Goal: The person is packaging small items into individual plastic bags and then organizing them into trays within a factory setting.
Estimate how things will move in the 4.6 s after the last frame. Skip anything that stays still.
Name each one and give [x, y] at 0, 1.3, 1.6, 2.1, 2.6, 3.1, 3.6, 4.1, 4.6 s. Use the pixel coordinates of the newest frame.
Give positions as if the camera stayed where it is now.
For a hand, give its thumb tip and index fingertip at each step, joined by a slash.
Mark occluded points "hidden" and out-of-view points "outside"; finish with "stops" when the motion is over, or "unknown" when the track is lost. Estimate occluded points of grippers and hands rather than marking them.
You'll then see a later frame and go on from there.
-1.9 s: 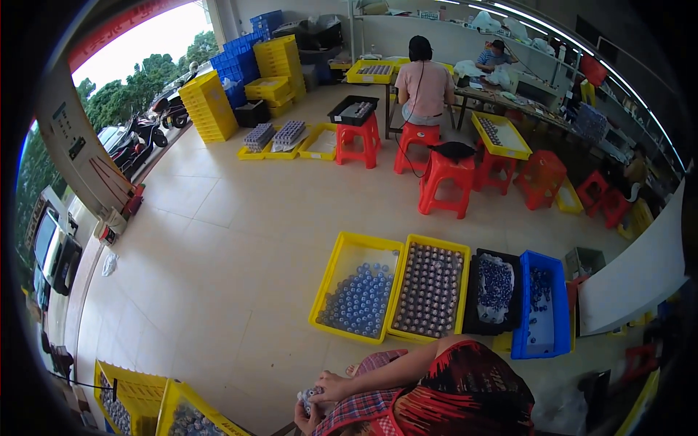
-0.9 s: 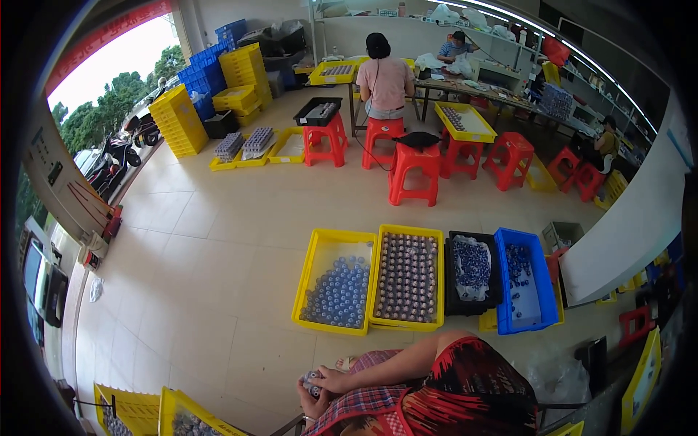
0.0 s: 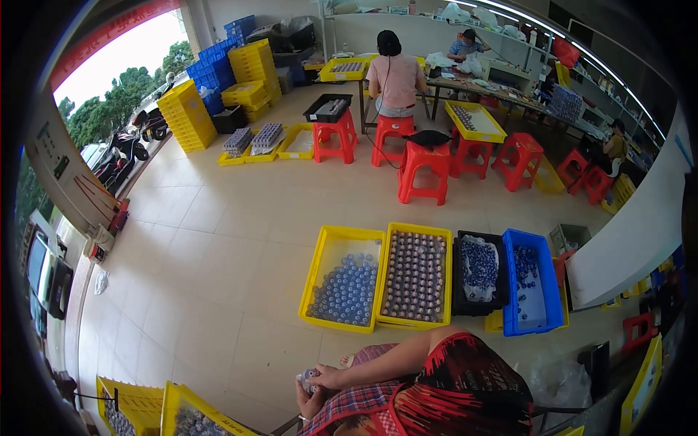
bunch of bagged figurines: [309, 380] [287, 361] [294, 366] [300, 419] outside [210, 423] hidden hidden hidden
yellow tray full of bagged figurines: [201, 419] [201, 419] [201, 419] [201, 419] [201, 419] [201, 419] outside outside outside
left hand: [318, 385]/[302, 372] [293, 364]/[284, 355] [300, 368]/[287, 363] [309, 417]/[294, 423] outside [213, 422]/[210, 426] outside outside outside
right hand: [304, 382]/[310, 373] [284, 360]/[289, 356] [292, 365]/[294, 366] [298, 419]/[300, 418] outside [210, 420]/[206, 416] [175, 432]/[169, 433] outside [187, 400]/[187, 400]

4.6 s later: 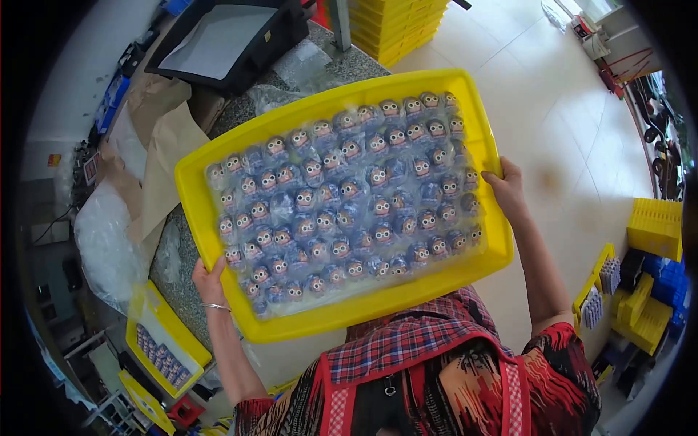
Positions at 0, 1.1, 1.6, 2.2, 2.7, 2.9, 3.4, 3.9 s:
yellow tray full of bagged figurines: [344, 202] [593, 181] [593, 101] [538, 6] outside outside outside outside
left hand: [221, 258]/[217, 251] [542, 145]/[536, 143] [544, 66]/[539, 67] outside outside outside outside outside
right hand: [485, 175]/[483, 169] [635, 221]/[633, 218] [637, 140]/[636, 139] [583, 19]/[582, 20] outside outside outside outside

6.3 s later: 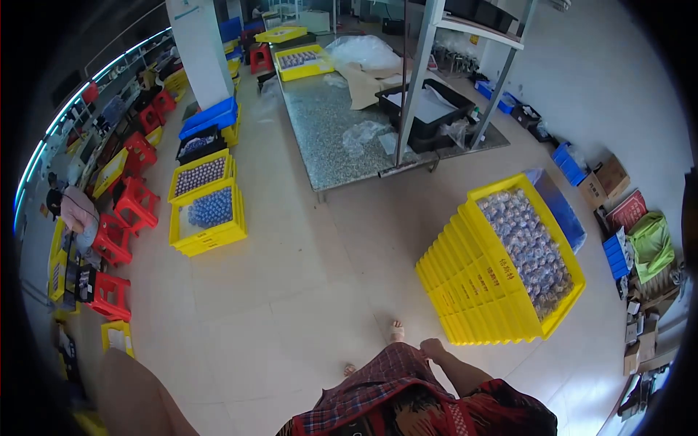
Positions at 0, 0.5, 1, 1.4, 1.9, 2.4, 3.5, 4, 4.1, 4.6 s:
right hand: [430, 349]/[430, 349] [404, 320]/[409, 321] [344, 224]/[343, 220] [346, 184]/[354, 170] [328, 171]/[327, 160] [301, 166]/[296, 165] [260, 201]/[261, 201] [213, 250]/[216, 250] [214, 256]/[217, 256] [147, 382]/[148, 382]

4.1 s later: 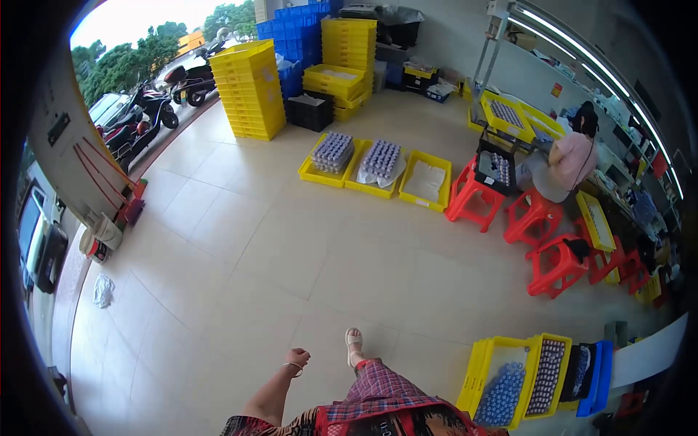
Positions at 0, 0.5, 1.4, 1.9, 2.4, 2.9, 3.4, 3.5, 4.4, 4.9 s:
empty yellow tray with white liner: [242, 51] [242, 51] [242, 51] [242, 51] [239, 58] [244, 51] [233, 53] [225, 57] [200, 131] [218, 191]
left hand: [306, 357]/[305, 358] [251, 309]/[254, 311] [218, 167]/[221, 168] [219, 145]/[221, 147] [215, 108]/[216, 109] [224, 61]/[224, 65] [218, 56]/[217, 62] [214, 61]/[212, 67] [224, 127]/[225, 131] [241, 156]/[243, 157]
right hand: [443, 416]/[442, 418] [342, 231]/[342, 233] [289, 108]/[290, 113] [256, 48]/[261, 55] [254, 49]/[257, 49] [259, 40]/[260, 40] [258, 41]/[258, 40] [251, 42]/[250, 42] [189, 113]/[182, 123] [171, 184]/[169, 199]

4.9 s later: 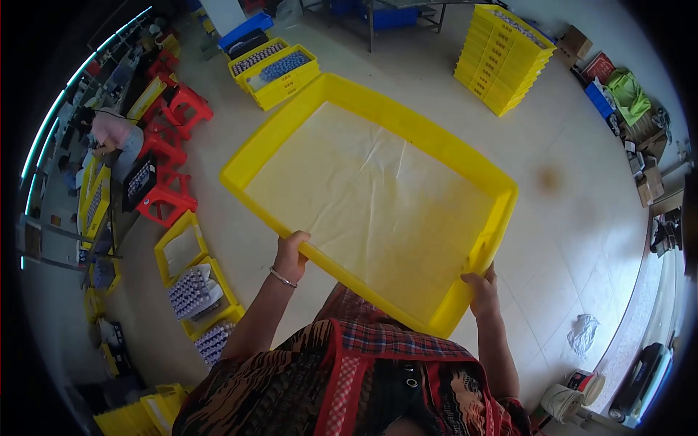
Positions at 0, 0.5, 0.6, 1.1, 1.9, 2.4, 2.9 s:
empty yellow tray with white liner: [371, 202] [363, 68] [363, 56] [353, 6] outside outside outside
left hand: [306, 231]/[304, 231] [318, 92]/[319, 91] [320, 76]/[319, 75] [327, 15]/[327, 17] outside outside [315, 31]/[315, 34]
right hand: [467, 272]/[474, 246] [436, 93]/[438, 87] [430, 79]/[432, 74] [402, 11]/[403, 10] outside outside outside

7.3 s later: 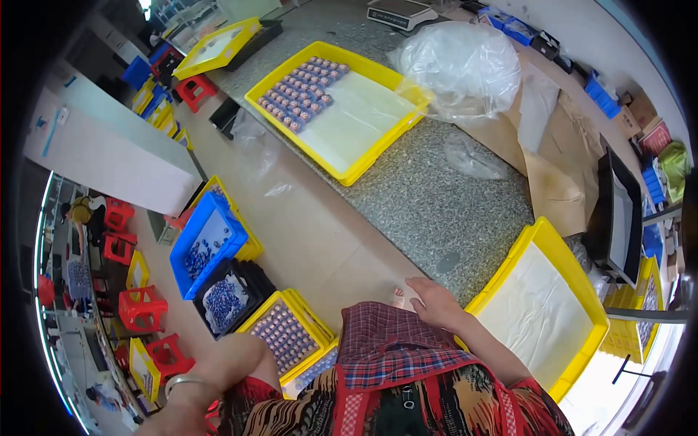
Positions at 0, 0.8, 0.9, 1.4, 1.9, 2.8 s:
bunch of small clear plastic bags: hidden [453, 99] [450, 98] [448, 110] [446, 150] [424, 160]
right hand: [415, 301]/[411, 281] [448, 95]/[451, 87] [446, 97]/[448, 92] [459, 113]/[456, 114] [458, 154]/[448, 151] [442, 178]/[449, 175]

